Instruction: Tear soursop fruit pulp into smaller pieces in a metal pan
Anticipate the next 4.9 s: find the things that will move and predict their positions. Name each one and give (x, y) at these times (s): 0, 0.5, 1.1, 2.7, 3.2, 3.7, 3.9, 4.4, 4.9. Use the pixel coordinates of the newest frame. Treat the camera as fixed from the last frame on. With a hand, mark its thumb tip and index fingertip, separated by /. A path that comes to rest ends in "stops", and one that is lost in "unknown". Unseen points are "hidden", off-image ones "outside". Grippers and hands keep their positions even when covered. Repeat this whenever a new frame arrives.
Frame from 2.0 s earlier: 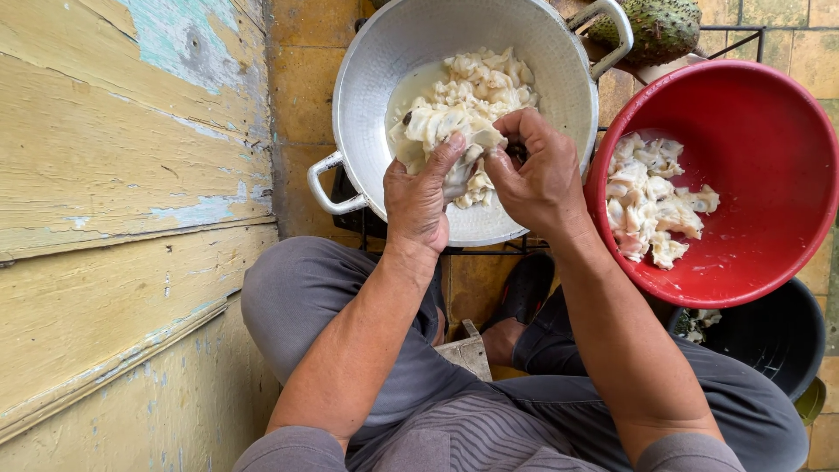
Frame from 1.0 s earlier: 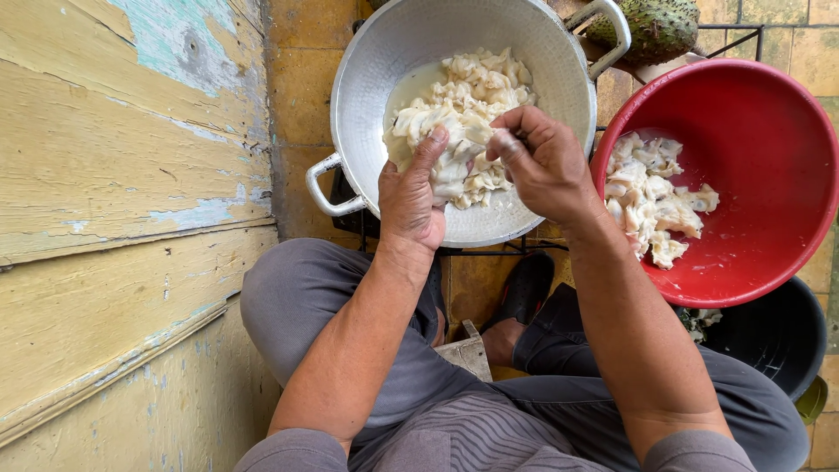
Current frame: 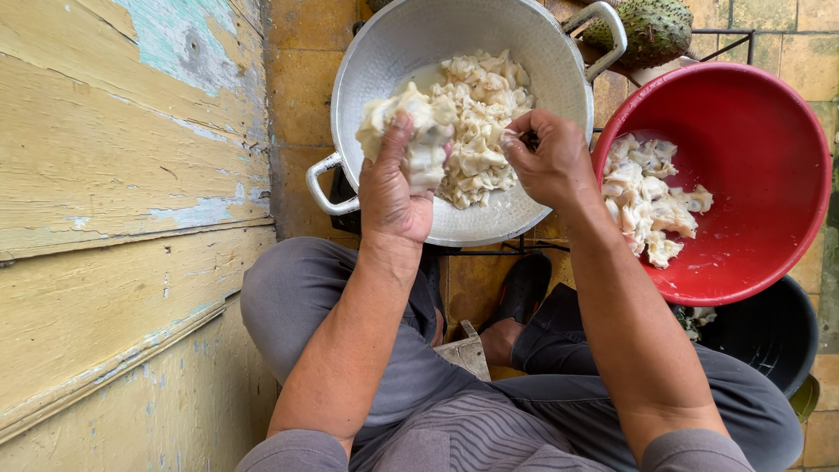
large chunk of white soursop pulp: (408, 134) (400, 131) (414, 138) (421, 147) (415, 142) (415, 144) (410, 140) (407, 137) (403, 136)
left hand: (404, 116)/(395, 112) (393, 114)/(383, 113) (418, 126)/(402, 122) (427, 129)/(409, 127) (426, 132)/(405, 126) (424, 129)/(404, 123) (415, 125)/(396, 121) (407, 120)/(389, 118) (402, 117)/(386, 117)
right hand: (511, 143)/(506, 138) (502, 111)/(496, 119) (507, 106)/(498, 98) (762, 225)/(755, 195) (535, 151)/(535, 162) (534, 139)/(529, 139) (524, 134)/(515, 126) (470, 207)/(458, 187) (531, 143)/(528, 134)

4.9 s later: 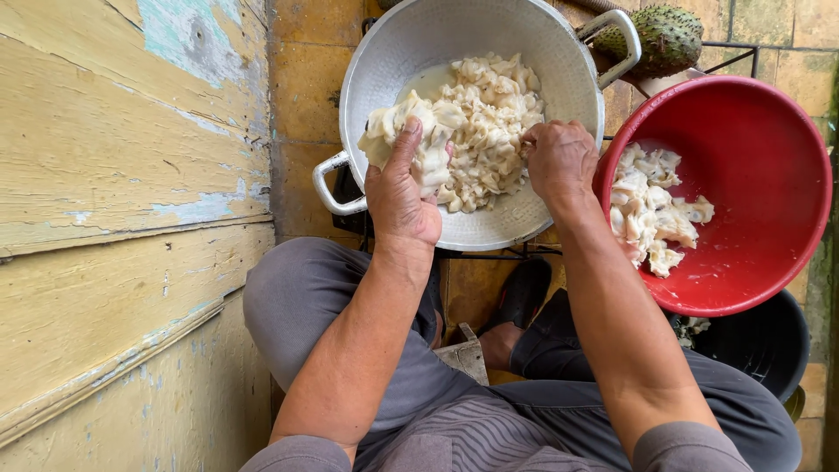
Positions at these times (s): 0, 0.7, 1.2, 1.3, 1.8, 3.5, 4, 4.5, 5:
large chunk of white soursop pulp: (412, 139) (413, 137) (413, 140) (414, 139) (413, 139) (464, 160) (472, 169) (477, 165) (484, 153)
left hand: (413, 119)/(394, 119) (413, 120)/(394, 120) (416, 121)/(396, 119) (417, 123)/(398, 120) (418, 126)/(398, 122) (467, 152)/(453, 133) (479, 165)/(480, 141) (484, 166)/(487, 146) (482, 137)/(483, 119)
right hand: (534, 149)/(532, 140) (566, 127)/(554, 128) (541, 139)/(537, 131) (529, 141)/(525, 136) (525, 127)/(521, 125) unknown

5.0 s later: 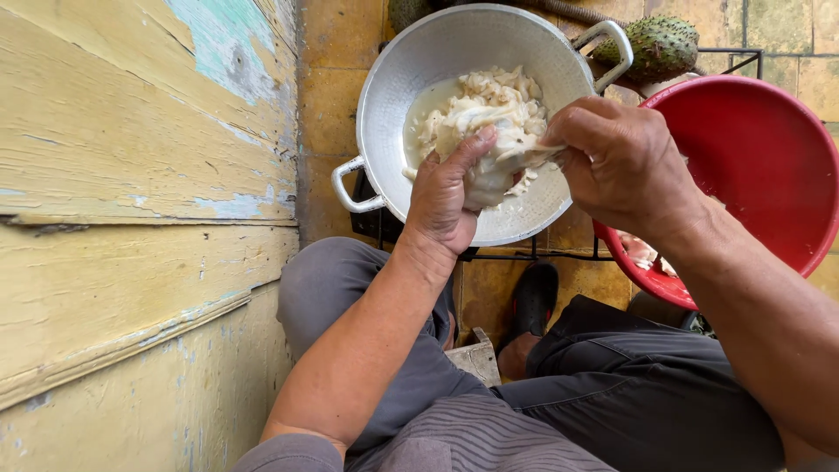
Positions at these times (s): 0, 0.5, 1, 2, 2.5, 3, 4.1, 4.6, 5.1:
large chunk of white soursop pulp: (488, 155) (469, 88) (454, 98) (468, 94) (448, 96) (461, 99) (462, 95) (478, 97) (497, 87)
left hand: (484, 140)/(487, 126) (479, 71)/(475, 74) (454, 85)/(466, 71) (478, 81)/(474, 76) (448, 89)/(442, 88) (461, 94)/(456, 92) (473, 86)/(462, 91) (484, 78)/(477, 94) (502, 68)/(496, 85)
right hand: (566, 143)/(554, 148) (563, 109)/(557, 117) (544, 106)/(546, 116) (517, 95)/(519, 95) (542, 89)/(529, 90) (502, 125)/(505, 102) (501, 113)/(502, 111) (535, 104)/(533, 117) (552, 98)/(567, 97)

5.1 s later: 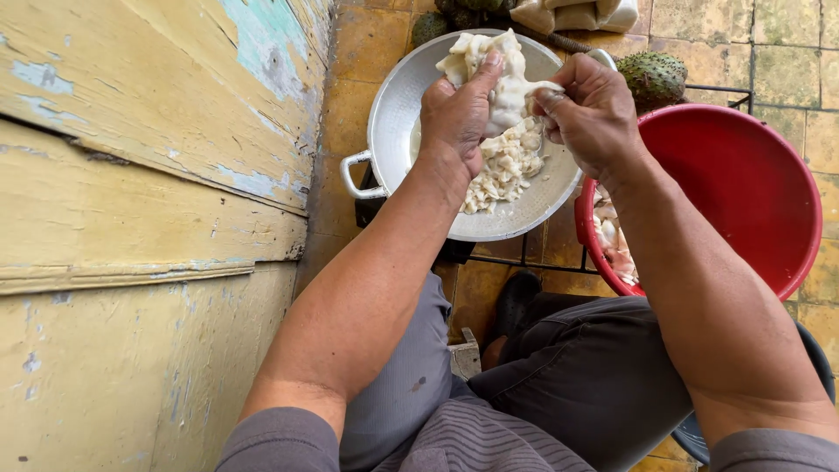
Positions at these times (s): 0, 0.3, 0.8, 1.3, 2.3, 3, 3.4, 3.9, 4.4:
large chunk of white soursop pulp: (489, 79) (455, 71) (451, 73) (468, 67) (472, 61) (470, 66) (483, 70) stops
left hand: (492, 59)/(489, 78) (460, 57)/(456, 67) (468, 77)/(450, 62) (488, 73)/(473, 64) (486, 69)/(478, 58) (472, 41)/(468, 54) (487, 56)/(495, 66) (494, 67)/(494, 72) (493, 68)/(495, 73)
right hand: (537, 92)/(549, 91) (544, 118)/(547, 115) (521, 103)/(518, 98) (505, 71)/(510, 68) (529, 76)/(526, 68) (526, 70)/(521, 67) (505, 73)/(517, 52) (523, 80)/(518, 56) (512, 77)/(518, 67)

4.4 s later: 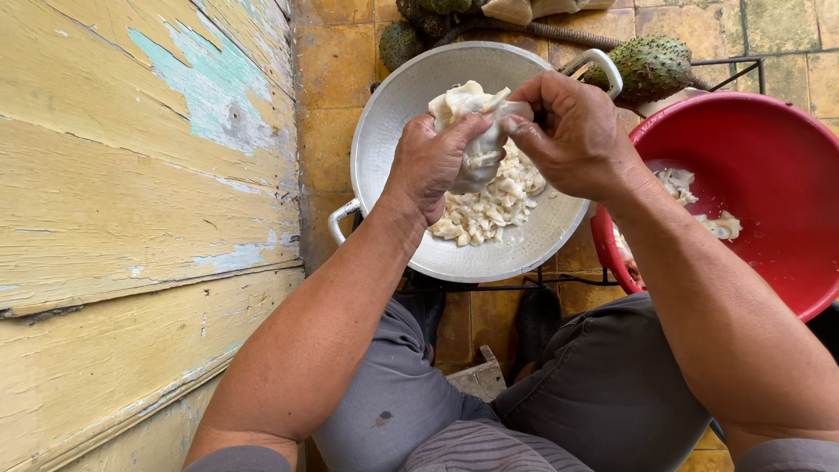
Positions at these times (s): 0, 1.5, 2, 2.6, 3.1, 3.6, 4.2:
large chunk of white soursop pulp: (472, 130) (446, 137) (454, 144) (465, 146) (459, 137) (455, 134) (479, 150)
left hand: (483, 124)/(484, 123) (454, 111)/(445, 123) (469, 123)/(460, 139) (481, 129)/(479, 138) (465, 116)/(464, 126) (445, 124)/(445, 128) (492, 144)/(493, 142)
right hand: (506, 128)/(511, 116) (518, 144)/(515, 146) (508, 147)/(506, 120) (506, 133)/(511, 134) (518, 136)/(521, 136) (521, 136)/(516, 139) (503, 145)/(511, 133)

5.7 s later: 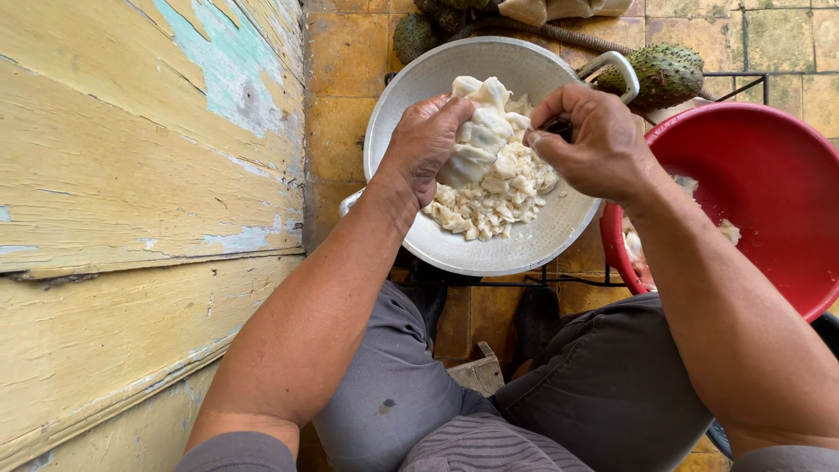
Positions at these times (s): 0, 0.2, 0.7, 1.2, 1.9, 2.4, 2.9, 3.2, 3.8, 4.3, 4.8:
large chunk of white soursop pulp: (478, 128) (470, 131) (474, 131) (468, 129) (462, 117) stops
left hand: (468, 108)/(475, 101) (474, 99)/(476, 114) (488, 123)/(481, 113) (479, 118)/(473, 100) (469, 104)/(467, 92) (467, 105)/(464, 94) (465, 95)/(464, 93) (471, 98)/(470, 96) (467, 101)/(467, 97) (468, 102)/(468, 101) (469, 108)/(461, 101)
right hand: (537, 150)/(535, 129) (538, 128)/(534, 116) (518, 134)/(512, 117) (535, 121)/(527, 115) (521, 143)/(512, 145) (511, 149)/(511, 165) (510, 144)/(511, 148) (513, 152)/(518, 144) (525, 129)/(522, 124) (521, 159)/(514, 161) (509, 157)/(504, 158)

